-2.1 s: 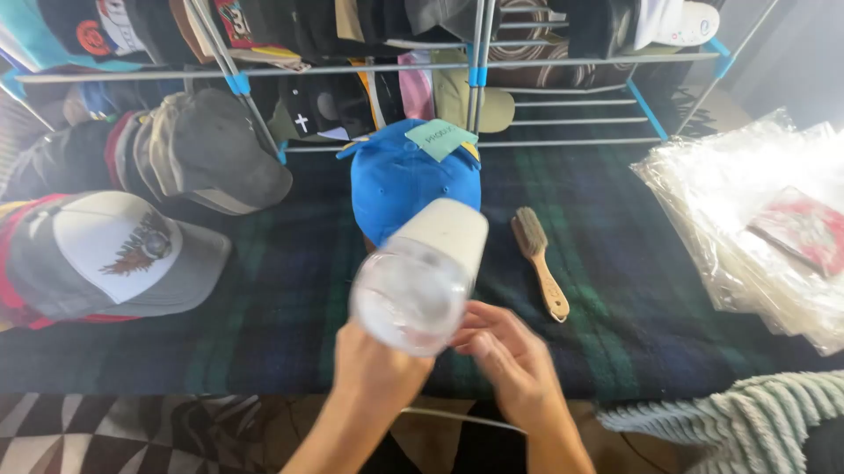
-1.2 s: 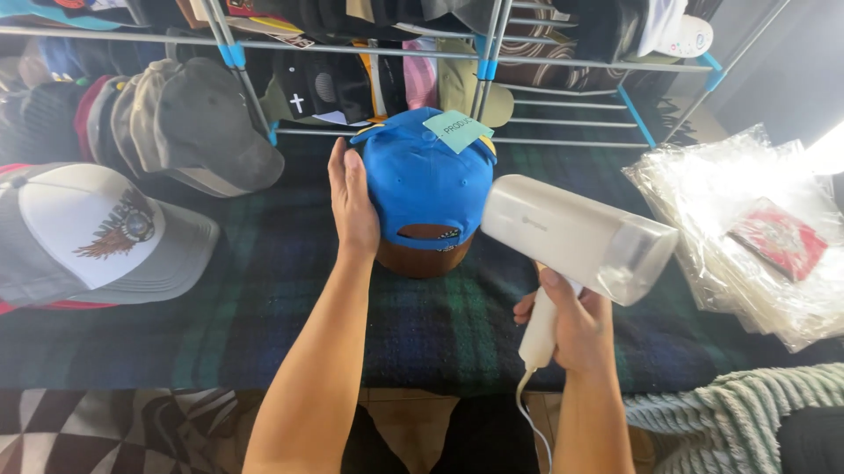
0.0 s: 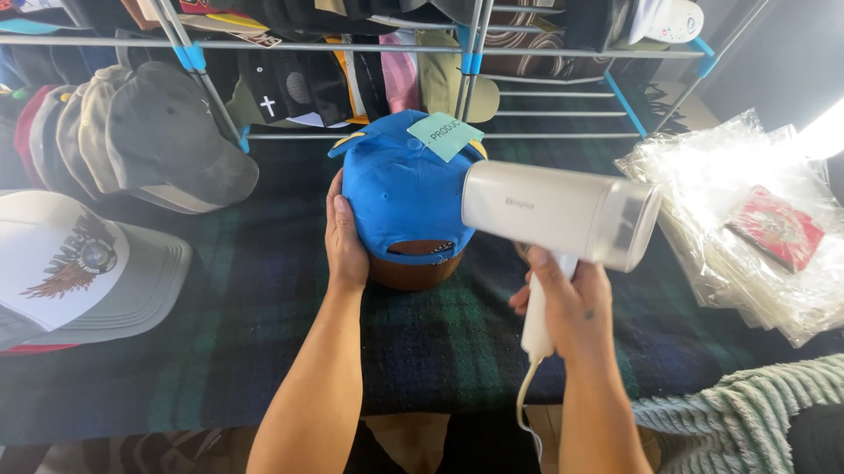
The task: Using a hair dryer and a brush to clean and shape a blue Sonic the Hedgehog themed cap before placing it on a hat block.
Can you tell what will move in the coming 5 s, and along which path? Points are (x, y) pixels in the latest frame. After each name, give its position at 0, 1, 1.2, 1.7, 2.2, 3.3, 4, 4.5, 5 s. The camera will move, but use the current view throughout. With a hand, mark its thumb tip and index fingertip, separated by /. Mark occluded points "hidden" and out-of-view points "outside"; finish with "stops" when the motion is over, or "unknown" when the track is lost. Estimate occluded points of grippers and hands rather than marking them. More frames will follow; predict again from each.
white handheld hair dryer: (554, 224) (532, 279) (531, 279) (542, 266) (560, 197) (518, 148) (546, 97) (561, 214) (507, 169)
right hand: (532, 244)/(540, 256) (519, 297)/(513, 286) (514, 296)/(513, 286) (528, 282)/(531, 268) (562, 206)/(549, 229) (507, 198)/(532, 161) (532, 118)/(557, 130) (559, 229)/(562, 251) (479, 213)/(515, 232)

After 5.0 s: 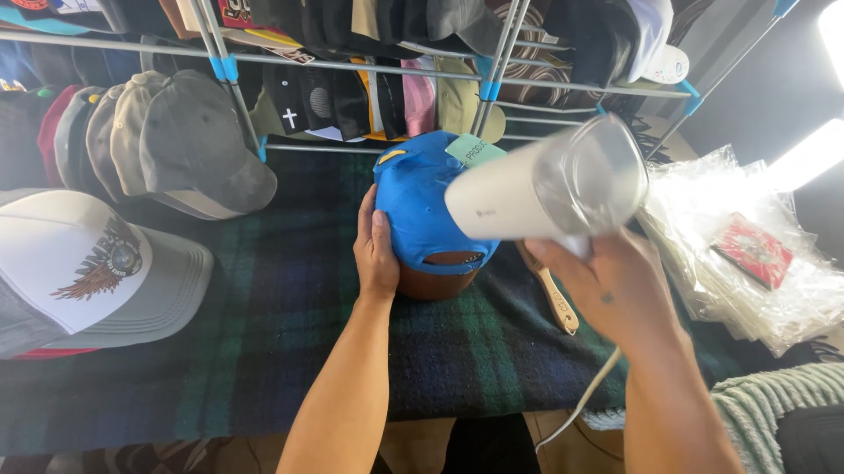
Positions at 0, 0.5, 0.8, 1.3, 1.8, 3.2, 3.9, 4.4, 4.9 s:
white handheld hair dryer: (551, 188) (506, 240) (531, 283) (563, 285) (545, 304) (570, 279) (541, 302) (545, 303) (566, 265)
right hand: (528, 227)/(553, 245) (514, 293)/(541, 268) (501, 317)/(528, 283) (535, 312)/(541, 300) (522, 324)/(522, 320) (551, 293)/(541, 298) (517, 320)/(517, 314) (524, 319)/(520, 315) (556, 273)/(536, 296)

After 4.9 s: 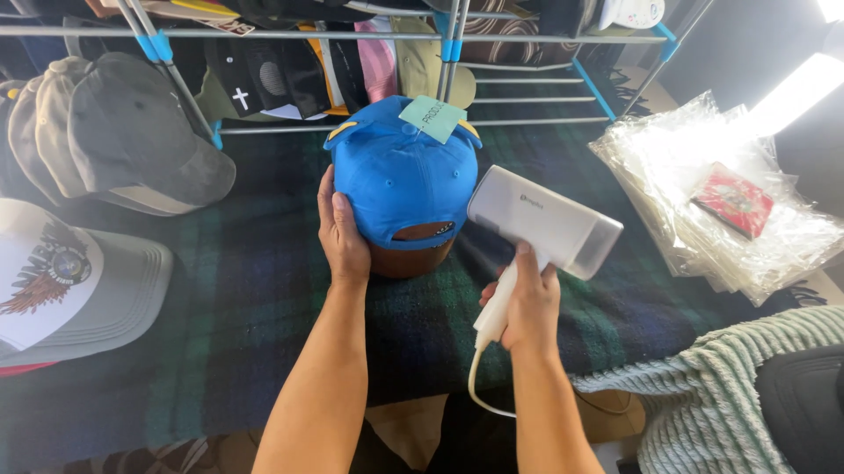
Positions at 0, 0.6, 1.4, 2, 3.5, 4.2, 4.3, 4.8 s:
white handheld hair dryer: (538, 232) (519, 260) (544, 209) (541, 212) (527, 154) (518, 164) (518, 168) (543, 249)
left hand: (336, 195)/(329, 166) (335, 196)/(328, 165) (336, 196)/(331, 166) (341, 200)/(337, 167) (344, 194)/(338, 167) (332, 194)/(345, 158) (332, 195)/(347, 159) (329, 197)/(340, 172)
right hand: (528, 240)/(510, 266) (498, 269)/(482, 291) (540, 220)/(527, 241) (540, 224)/(529, 240) (528, 153)/(517, 184) (519, 170)/(495, 189) (518, 174)/(494, 194) (546, 269)/(529, 270)

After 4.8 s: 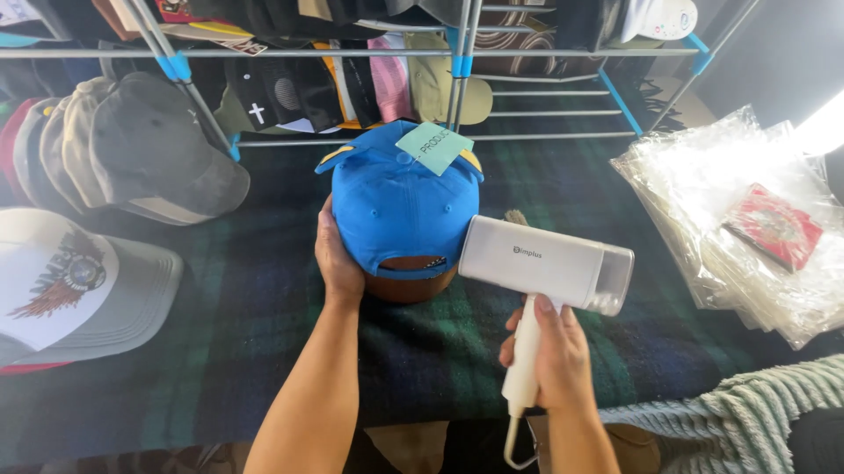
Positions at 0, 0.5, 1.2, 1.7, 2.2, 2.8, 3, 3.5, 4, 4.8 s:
white handheld hair dryer: (542, 276) (548, 196) (532, 273) (548, 259) (545, 256) (387, 303) (305, 314) (314, 288) (292, 290) (204, 203)
left hand: (322, 215)/(339, 189) (325, 217)/(344, 189) (326, 218)/(344, 193) (324, 219)/(344, 193) (323, 218)/(342, 197) (423, 436)/(425, 358) (363, 350)/(348, 309) (362, 304)/(353, 301) (318, 303)/(329, 328) (242, 241)/(236, 244)
right hand: (542, 298)/(528, 297) (553, 205)/(537, 229) (514, 297)/(510, 289) (543, 280)/(540, 270) (540, 264)/(535, 278) (400, 383)/(410, 336) (363, 404)/(352, 348) (507, 168)/(472, 166) (487, 169)/(472, 155) (494, 174)/(456, 161)

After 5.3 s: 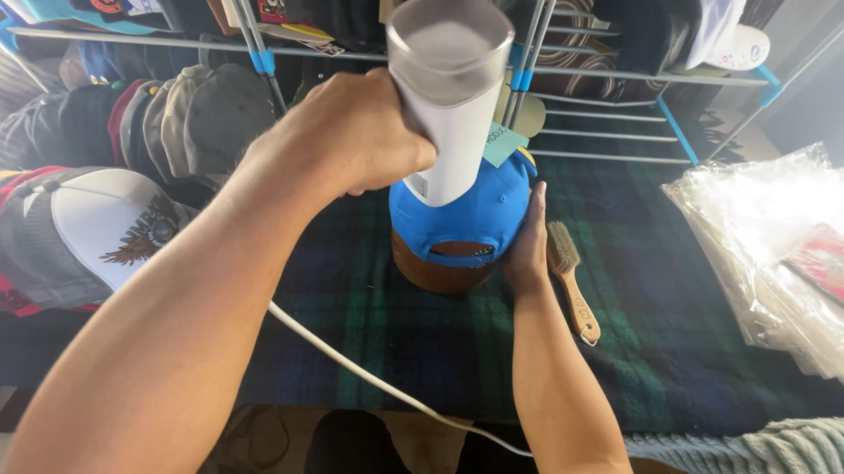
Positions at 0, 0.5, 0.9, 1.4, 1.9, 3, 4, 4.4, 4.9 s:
white handheld hair dryer: (446, 105) (570, 227) (538, 319) (363, 259) (310, 262) (294, 231) stops
blue Sonic the Hedgehog cap: (468, 211) (468, 211) (468, 211) (468, 211) (468, 211) (468, 211) (459, 189) (463, 177) (473, 158)
left hand: (402, 157)/(394, 156) (517, 206)/(513, 199) (485, 327)/(487, 304) (378, 288)/(352, 279) (347, 288)/(333, 327) (368, 171)/(368, 182) (379, 179)/(374, 186) (389, 183)/(384, 185) (410, 140)/(396, 127)
right hand: (544, 184)/(514, 174) (543, 190)/(512, 171) (554, 189)/(516, 173) (550, 192)/(516, 172) (544, 194)/(514, 174) (528, 177)/(514, 160) (534, 182)/(523, 180) (532, 200)/(536, 188) (528, 197)/(541, 169)

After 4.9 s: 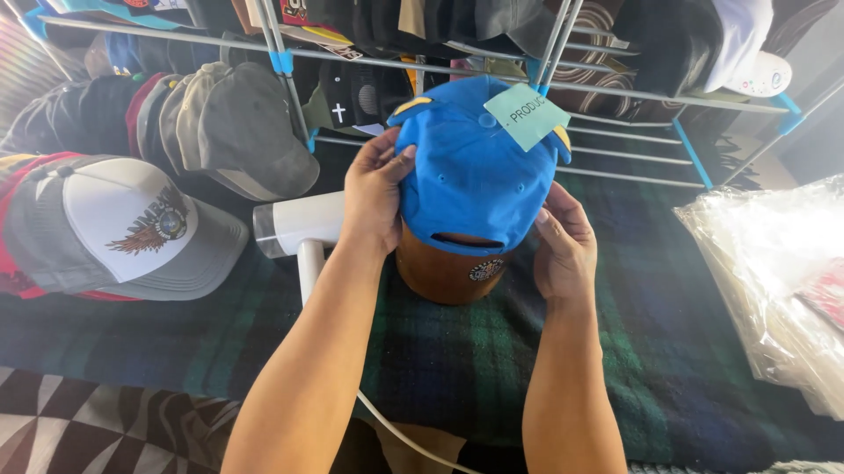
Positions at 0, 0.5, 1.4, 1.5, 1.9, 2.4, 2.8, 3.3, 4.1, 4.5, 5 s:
blue Sonic the Hedgehog cap: (476, 166) (360, 345) (441, 145) (458, 137) (476, 142) (465, 213) (467, 215) (464, 233) (464, 235) (461, 236) (471, 232)
left hand: (414, 145)/(402, 131) (288, 307)/(309, 246) (395, 248)/(401, 185) (413, 226)/(425, 178) (408, 192)/(425, 170) (387, 290)/(413, 273) (350, 189)/(343, 155) (387, 174)/(403, 177) (399, 151)/(417, 155) (388, 169)/(408, 172) (389, 173)/(408, 170)
right hand: (531, 209)/(545, 181) (488, 312)/(486, 240) (520, 180)/(516, 200) (521, 194)/(518, 212) (528, 231)/(583, 192) (523, 305)/(509, 282) (561, 202)/(565, 177) (544, 187)/(516, 192) (532, 214)/(506, 204) (525, 190)/(489, 187) (524, 195)/(494, 187)

